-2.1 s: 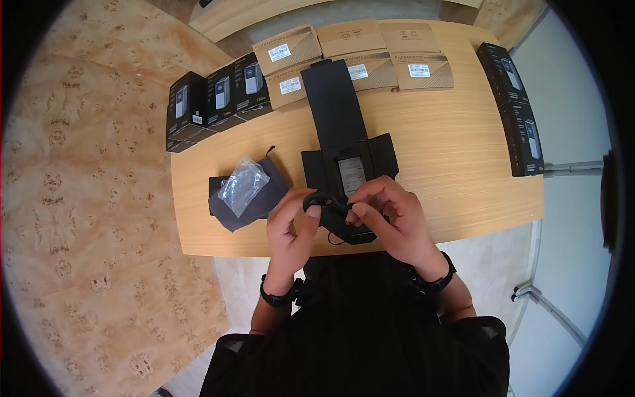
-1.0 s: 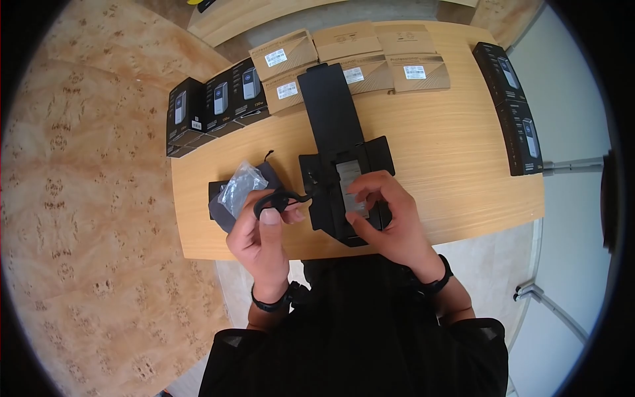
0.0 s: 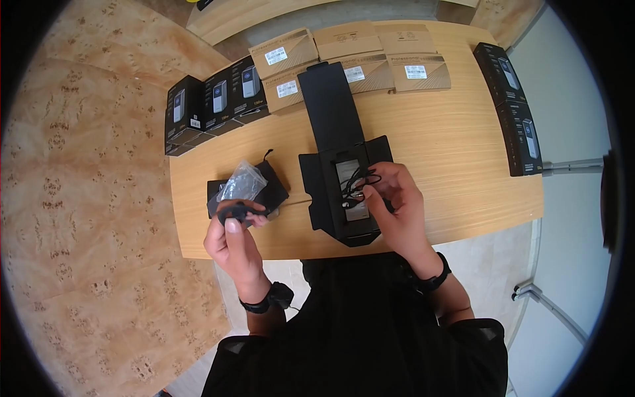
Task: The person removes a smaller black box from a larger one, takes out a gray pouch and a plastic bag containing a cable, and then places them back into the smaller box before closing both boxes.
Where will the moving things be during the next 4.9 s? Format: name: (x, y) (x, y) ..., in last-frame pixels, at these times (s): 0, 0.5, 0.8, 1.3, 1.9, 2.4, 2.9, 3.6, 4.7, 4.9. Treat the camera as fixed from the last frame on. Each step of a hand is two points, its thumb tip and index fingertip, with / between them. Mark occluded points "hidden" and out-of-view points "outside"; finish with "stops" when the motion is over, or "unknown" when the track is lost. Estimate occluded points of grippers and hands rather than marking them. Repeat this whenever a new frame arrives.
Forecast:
black earphone cable: (355, 187) (369, 171) (379, 164) (407, 196) (386, 225) (417, 160) (347, 204) (315, 213) (315, 208) (305, 206)
left hand: (227, 221)/(248, 213) (222, 240)/(241, 234) (204, 231)/(220, 223) (240, 212)/(242, 205) (333, 234)/(335, 225) (299, 232)/(305, 234) (319, 199)/(351, 193) (310, 196)/(326, 193) (293, 184)/(315, 186) (283, 184)/(297, 187)
right hand: (367, 190)/(370, 168) (396, 174)/(393, 148) (407, 170)/(405, 147) (415, 187)/(419, 166) (403, 211)/(413, 191) (438, 157)/(443, 140) (363, 201)/(357, 191) (350, 227)/(341, 200) (334, 224)/(328, 214) (328, 230)/(316, 219)

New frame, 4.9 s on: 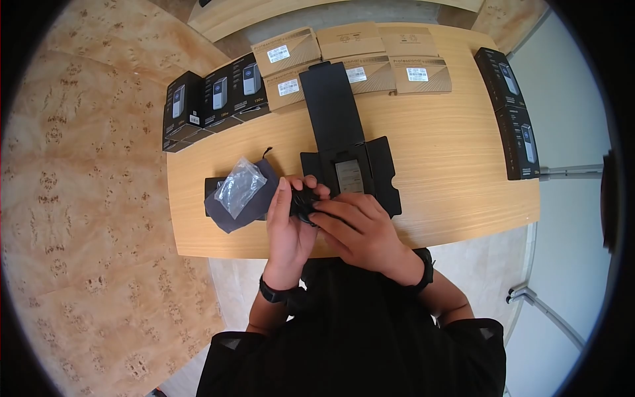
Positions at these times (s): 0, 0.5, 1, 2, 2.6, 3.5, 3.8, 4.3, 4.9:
black earphone cable: (306, 204) (306, 205) (315, 210) (329, 196) (347, 197) (339, 203) stops
clear plastic zip bag: (240, 188) (240, 188) (240, 188) (240, 188) (247, 180) (307, 209) (310, 212) (314, 215) (324, 216)
left hand: (284, 183)/(297, 186) (309, 191)/(304, 173) (318, 198)/(324, 188) (293, 195)/(292, 175) (267, 186)/(240, 160) (332, 223)/(307, 178) (330, 227)/(313, 181) (332, 231)/(320, 184) (343, 233)/(332, 187)
right hand: (327, 229)/(316, 218) (325, 228)/(328, 196) (326, 223)/(331, 199) (346, 197)/(337, 181) (357, 199)/(348, 183) (351, 203)/(344, 185) (349, 205)/(343, 190) (352, 203)/(344, 193) (344, 205)/(344, 186)

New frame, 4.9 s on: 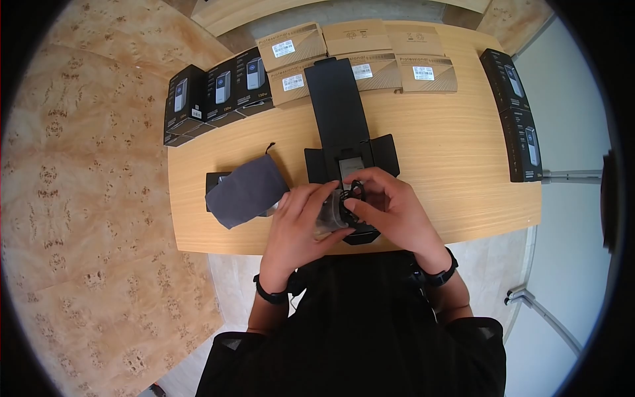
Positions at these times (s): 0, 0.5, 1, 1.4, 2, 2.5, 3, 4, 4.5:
black earphone cable: (343, 203) (337, 204) (329, 211) (326, 216) (323, 212) (320, 217) (316, 220) (325, 236) (323, 236)
clear plastic zip bag: (327, 213) (329, 211) (326, 215) (326, 218) (322, 215) (320, 219) (315, 220) (321, 234) (322, 230)
left hand: (346, 231)/(336, 184) (350, 227)/(335, 180) (343, 226)/(333, 181) (340, 225)/(335, 180) (338, 219)/(327, 176) (341, 223)/(324, 183) (331, 238)/(306, 191) (317, 234)/(304, 192) (313, 228)/(300, 216)
right hand: (349, 203)/(349, 183) (343, 203)/(356, 191) (338, 211)/(348, 201) (335, 215)/(338, 203) (342, 227)/(340, 206) (341, 238)/(345, 228) (339, 238)/(344, 230) (344, 242)/(347, 237) (345, 222)/(350, 205)

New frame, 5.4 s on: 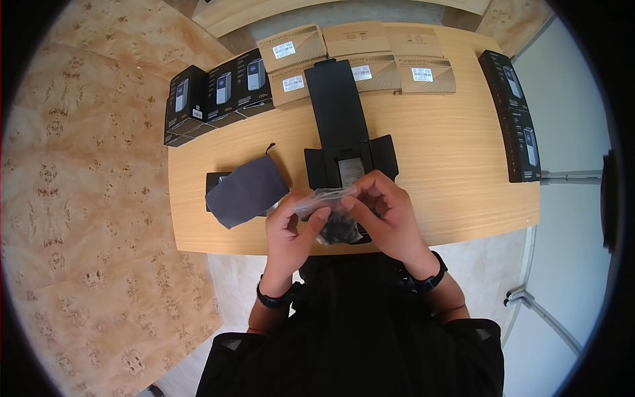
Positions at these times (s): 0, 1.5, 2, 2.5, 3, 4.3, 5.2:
clear plastic zip bag: (333, 214) (334, 219) (335, 221) (334, 224) (343, 225) stops
left hand: (326, 213)/(322, 207) (308, 208)/(313, 212) (311, 207)/(314, 215) (311, 209)/(312, 217) (321, 211)/(321, 211) (328, 216)/(322, 217) (324, 211)/(316, 212)
right hand: (347, 204)/(352, 195) (351, 200)/(353, 199) (353, 201)/(357, 203) (351, 208)/(354, 208) (343, 213)/(345, 208) (342, 215)/(344, 210) (348, 208)/(350, 205)

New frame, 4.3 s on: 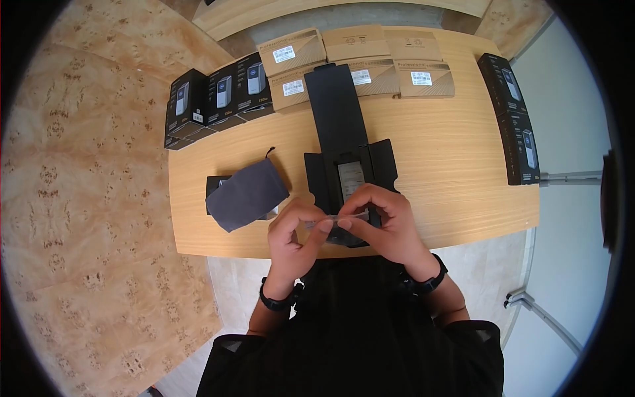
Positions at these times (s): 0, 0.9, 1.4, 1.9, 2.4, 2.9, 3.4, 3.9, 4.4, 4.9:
black earphone cable: (343, 236) (343, 234) (341, 234) (340, 239) (345, 233) (346, 227) (349, 230) (350, 230) (387, 235) (315, 201)
clear plastic zip bag: (339, 228) (340, 226) (338, 227) (337, 232) (343, 228) (342, 222) (346, 226) (345, 227) (385, 224) (320, 191)
left hand: (327, 220)/(322, 221) (323, 215)/(316, 216) (329, 219)/(322, 217) (332, 225)/(321, 226) (330, 229)/(322, 226) (328, 225)/(320, 220) (336, 229)/(330, 223) (322, 232)/(312, 206) (292, 204)/(273, 148) (282, 211)/(245, 157)
right hand: (341, 219)/(344, 214) (348, 213)/(349, 209) (347, 217)/(351, 212) (344, 225)/(348, 220) (354, 223)/(360, 219) (355, 218)/(360, 214) (353, 220)/(356, 216) (359, 215)/(356, 214) (406, 202)/(403, 209) (353, 185)/(351, 188)

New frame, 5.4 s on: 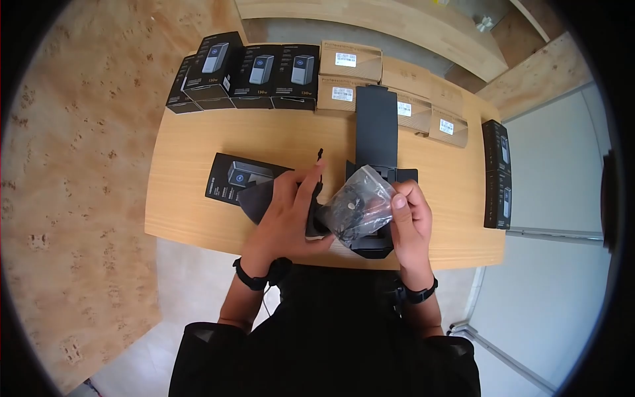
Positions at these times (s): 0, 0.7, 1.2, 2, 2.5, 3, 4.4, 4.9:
black earphone cable: (349, 211) (338, 209) (343, 202) (360, 204) (366, 200) (361, 209) stops
clear plastic zip bag: (358, 204) (347, 201) (354, 193) (371, 197) (379, 193) (365, 200) (372, 202) (369, 206)
gray drawstring pouch: (281, 205) (275, 202) (288, 201) (314, 200) (327, 199) (322, 208) stops
left hand: (329, 233)/(321, 162) (332, 227)/(332, 172) (341, 222)/(330, 160) (359, 223)/(346, 155) (337, 214)/(316, 220) (350, 221)/(337, 235) (349, 222)/(350, 237) (343, 217)/(345, 234)
right hand: (397, 196)/(388, 204) (380, 189)/(378, 197) (373, 198)/(374, 191) (370, 215)/(375, 182) (375, 207)/(387, 185) (372, 209)/(381, 192) (366, 220)/(377, 205) (376, 223)/(384, 207)

